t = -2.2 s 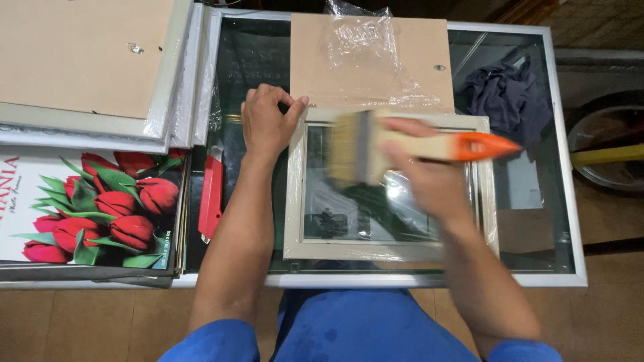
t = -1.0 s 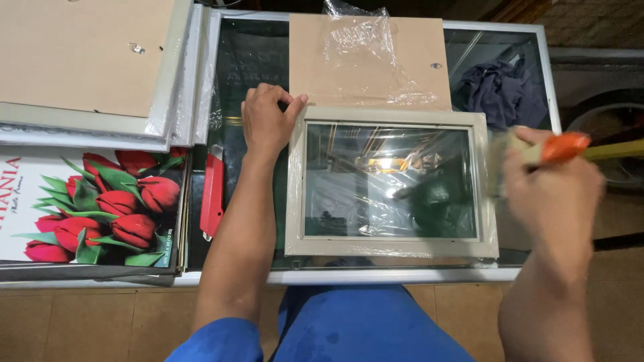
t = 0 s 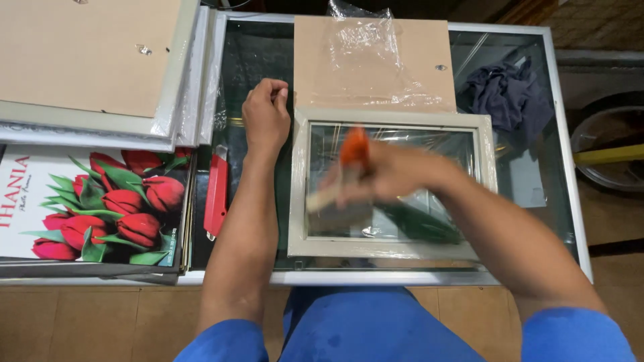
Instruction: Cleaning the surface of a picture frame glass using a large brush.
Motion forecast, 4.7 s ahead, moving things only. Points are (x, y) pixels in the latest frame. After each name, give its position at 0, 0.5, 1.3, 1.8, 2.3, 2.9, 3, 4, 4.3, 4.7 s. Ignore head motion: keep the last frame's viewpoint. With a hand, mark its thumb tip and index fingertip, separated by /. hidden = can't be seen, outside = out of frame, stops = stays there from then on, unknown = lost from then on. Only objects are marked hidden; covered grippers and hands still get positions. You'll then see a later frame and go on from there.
wide paintbrush with orange-tipped handle: (345, 183) (337, 261) (512, 108) (497, 120) (378, 129) (495, 151) (492, 181) (387, 181) (393, 273) (365, 195)
left hand: (286, 92)/(285, 91) (295, 94)/(289, 92) (305, 101)/(294, 112) stops
right hand: (343, 202)/(332, 191) (352, 274)/(339, 269) (514, 104)/(506, 104) (483, 120)/(481, 107) (362, 131)/(361, 116) (489, 165)/(484, 156) (490, 195)/(464, 183) (380, 192)/(366, 179) (382, 294)/(364, 289) (357, 207)/(342, 197)

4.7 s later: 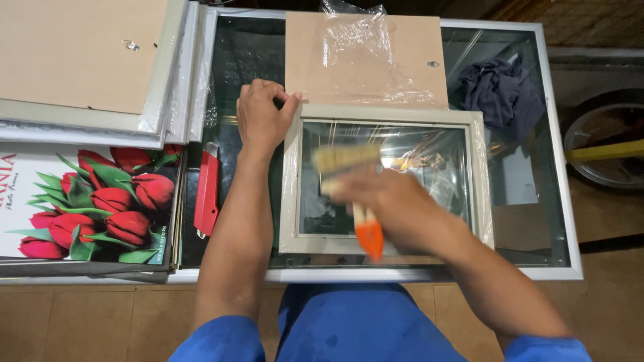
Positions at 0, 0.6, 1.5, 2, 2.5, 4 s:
wide paintbrush with orange-tipped handle: (356, 193) (358, 249) (352, 173) (346, 150) (350, 167) (335, 154)
right hand: (348, 205)/(333, 195) (346, 267)/(330, 255) (343, 183)/(329, 172) (336, 146)/(325, 144) (333, 182)/(323, 170) (330, 170)/(319, 159)

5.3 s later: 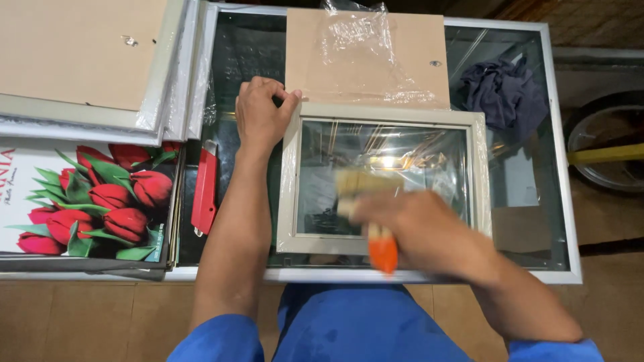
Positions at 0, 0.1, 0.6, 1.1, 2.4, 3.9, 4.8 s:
wide paintbrush with orange-tipped handle: (374, 213) (374, 254) (378, 245) (380, 208) (391, 219) (484, 165) (384, 233)
right hand: (370, 236)/(355, 218) (393, 276)/(363, 262) (385, 264)/(362, 244) (370, 227)/(361, 209) (392, 233)/(378, 232) (469, 177)/(459, 148) (394, 247)/(363, 231)

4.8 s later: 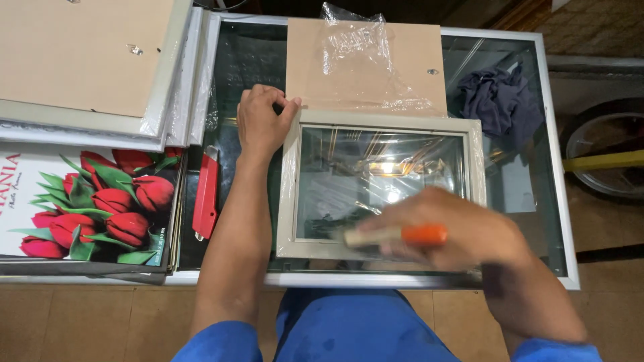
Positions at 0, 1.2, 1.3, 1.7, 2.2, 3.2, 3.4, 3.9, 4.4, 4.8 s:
wide paintbrush with orange-tipped handle: (384, 236) (349, 175) (353, 156) (387, 136) (366, 136) (334, 163) (242, 160) (430, 206) (299, 196) (341, 90)
left hand: (297, 103)/(287, 113) (300, 111)/(349, 102) (341, 167)/(365, 124) (397, 131)/(388, 114) (383, 125)/(376, 117) (344, 160)/(342, 151) (261, 162)/(265, 152) (438, 205)/(439, 196) (305, 206)/(308, 189) (347, 108)/(352, 91)
right hand: (394, 251)/(363, 234) (344, 189)/(352, 167) (352, 168)/(362, 159) (493, 100)/(473, 99) (476, 108)/(454, 105) (471, 109)/(451, 108) (470, 110)/(451, 107) (468, 112)/(453, 108) stops

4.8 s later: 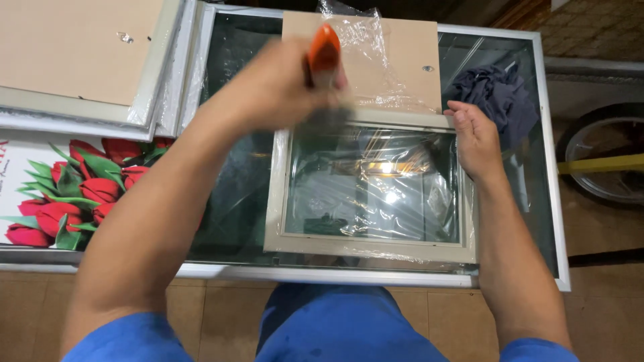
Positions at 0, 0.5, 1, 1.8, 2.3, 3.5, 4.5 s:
wide paintbrush with orange-tipped handle: (325, 84) (360, 73) (392, 71) (411, 138) (430, 161) (340, 107) (259, 139)
left hand: (331, 102)/(336, 85) (368, 84)/(372, 70) (407, 92)/(405, 62) (419, 143)/(413, 124) (444, 162)/(434, 160) (340, 95)/(341, 83) (267, 132)/(269, 125)
right hand: (457, 115)/(450, 106) (458, 118)/(450, 108) (454, 115)/(444, 109) (455, 113)/(443, 107) (449, 129)/(454, 101) (484, 107)/(458, 90) (471, 106)/(453, 89)

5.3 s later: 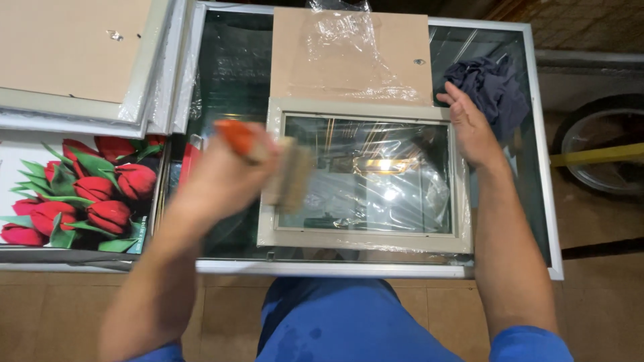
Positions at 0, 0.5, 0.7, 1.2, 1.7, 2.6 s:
wide paintbrush with orange-tipped handle: (270, 161) (421, 212) (308, 188) (305, 150) (336, 211) (405, 131)
left hand: (280, 159)/(275, 149) (431, 216)/(429, 205) (313, 195)/(314, 179) (310, 158)/(306, 141) (335, 221)/(350, 214) (406, 121)/(424, 108)

